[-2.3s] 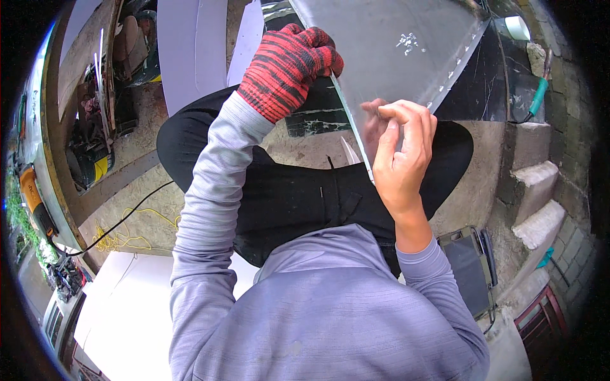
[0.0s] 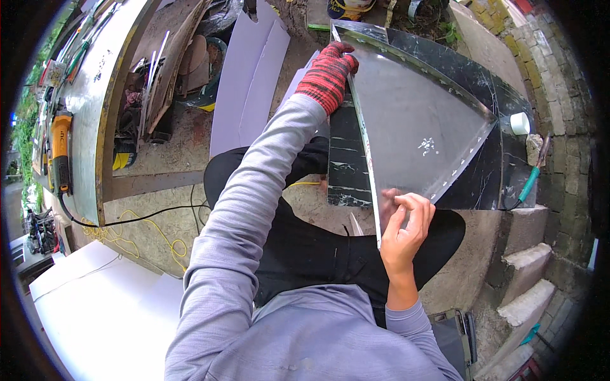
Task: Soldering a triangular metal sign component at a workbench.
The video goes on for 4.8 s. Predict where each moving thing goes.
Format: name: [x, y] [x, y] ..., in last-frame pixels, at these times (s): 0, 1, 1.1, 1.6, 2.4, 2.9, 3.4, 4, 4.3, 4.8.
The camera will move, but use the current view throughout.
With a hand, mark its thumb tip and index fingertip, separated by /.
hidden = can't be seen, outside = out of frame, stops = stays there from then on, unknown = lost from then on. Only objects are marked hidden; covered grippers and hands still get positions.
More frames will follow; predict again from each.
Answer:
narrow metal edging strip: [365, 138] [351, 126] [345, 131] [332, 130] [340, 129] [356, 130] [362, 134] [364, 135] [363, 134] [356, 132]
left hand: [354, 68]/[351, 53] [341, 62]/[342, 51] [327, 60]/[327, 47] [330, 59]/[333, 55] [341, 57]/[329, 38] [360, 79]/[347, 51] [355, 77]/[344, 47] [355, 76]/[342, 46] [354, 76]/[340, 44] [347, 77]/[338, 43]
right hand: [403, 206]/[400, 200] [398, 208]/[398, 201] [396, 208]/[394, 201] [391, 213]/[394, 203] [393, 212]/[394, 203] [400, 208]/[397, 202] stops

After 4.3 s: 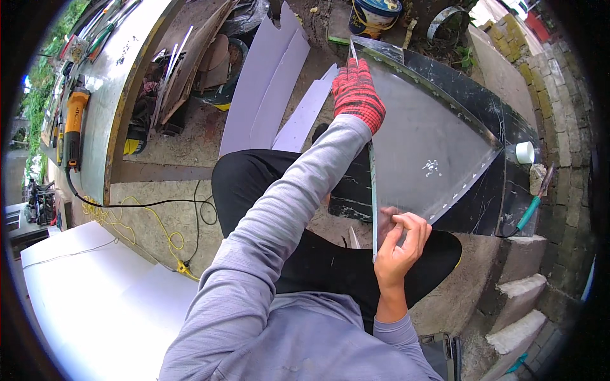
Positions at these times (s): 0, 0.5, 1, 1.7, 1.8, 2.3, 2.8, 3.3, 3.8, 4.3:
narrow metal edging strip: [371, 150] [365, 147] [351, 146] [352, 145] [352, 145] [351, 145] [352, 144] [352, 144] stops
left hand: [368, 92]/[357, 61] [361, 93]/[356, 59] [353, 89]/[353, 59] stops

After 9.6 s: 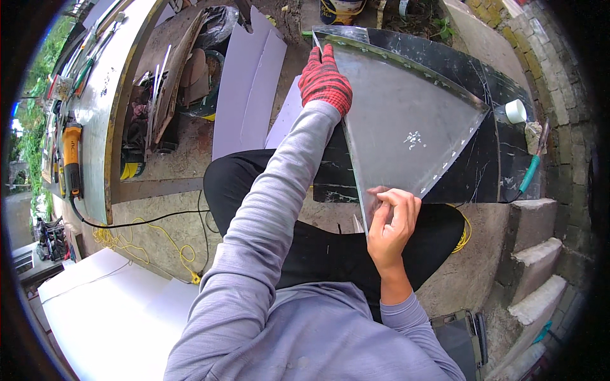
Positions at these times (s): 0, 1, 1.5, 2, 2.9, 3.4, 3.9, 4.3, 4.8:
triangular metal sign panel: [398, 124] [400, 123] [400, 124] [399, 131] [400, 133] stops
narrow metal edging strip: [347, 131] [342, 131] [342, 130] [351, 141] [357, 158] stops
left hand: [338, 78]/[323, 49] [336, 77]/[322, 48] [344, 70]/[318, 45] [331, 142]/[344, 116] [354, 153]/[361, 147] [350, 138]/[355, 137] [347, 141]/[352, 140] [348, 147]/[352, 145] [351, 145]/[355, 144]

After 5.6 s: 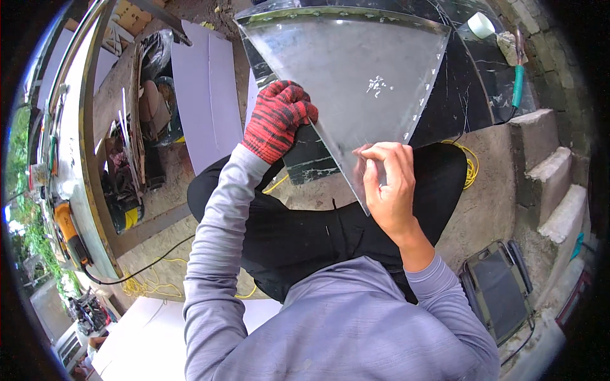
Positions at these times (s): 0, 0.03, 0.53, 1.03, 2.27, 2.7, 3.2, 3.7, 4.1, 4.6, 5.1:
narrow metal edging strip: [307, 118] [306, 118] [301, 117] [306, 118] [305, 116] [304, 116] [303, 115] [304, 116] [306, 118] [317, 125] [318, 126]
left hand: [310, 123]/[314, 117] [310, 122]/[313, 116] [308, 127]/[311, 117] [308, 118]/[309, 113] [308, 113]/[309, 114] [307, 116]/[308, 115] [306, 112]/[308, 116] [305, 118]/[308, 117] [307, 114]/[306, 109] [311, 116]/[315, 113] [316, 112]/[319, 105]
right hand: [372, 162]/[370, 155] [371, 162]/[370, 155] [367, 164]/[366, 156] [367, 164]/[365, 157] [367, 163]/[365, 156] [366, 163]/[365, 155] [368, 162]/[365, 157] [365, 163]/[364, 155] [367, 164]/[365, 157] [372, 160]/[368, 154] [347, 157]/[343, 149]

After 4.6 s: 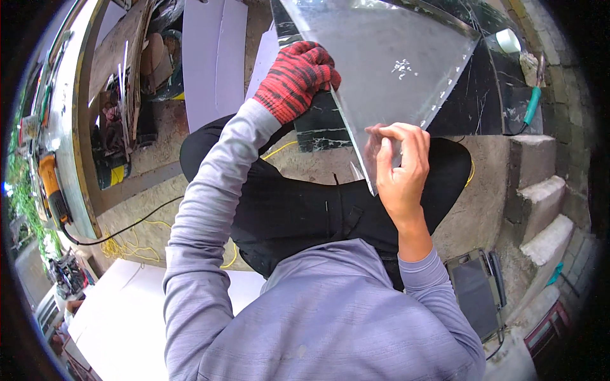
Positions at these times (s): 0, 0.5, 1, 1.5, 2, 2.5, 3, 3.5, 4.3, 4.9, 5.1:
narrow metal edging strip: [335, 95] [338, 95] [338, 97] [338, 98] [332, 95] [323, 95] [321, 93] [321, 94] [324, 94] stops
left hand: [330, 85]/[335, 82] [338, 81]/[341, 74] [329, 84]/[336, 81] [333, 90]/[338, 86] [335, 89]/[338, 84] [320, 93]/[325, 87] [320, 97]/[323, 85] [320, 97]/[326, 85] [324, 95]/[325, 79] [324, 96]/[330, 86] [325, 89]/[329, 81]
right hand: [387, 140]/[385, 133] [362, 132]/[360, 123] [358, 134]/[357, 124] [358, 135]/[357, 124] [426, 105]/[427, 94] [433, 92]/[433, 83] [421, 74]/[420, 70] [414, 74]/[413, 72] [405, 76]/[410, 74] [354, 115]/[355, 114] [360, 109]/[361, 107]

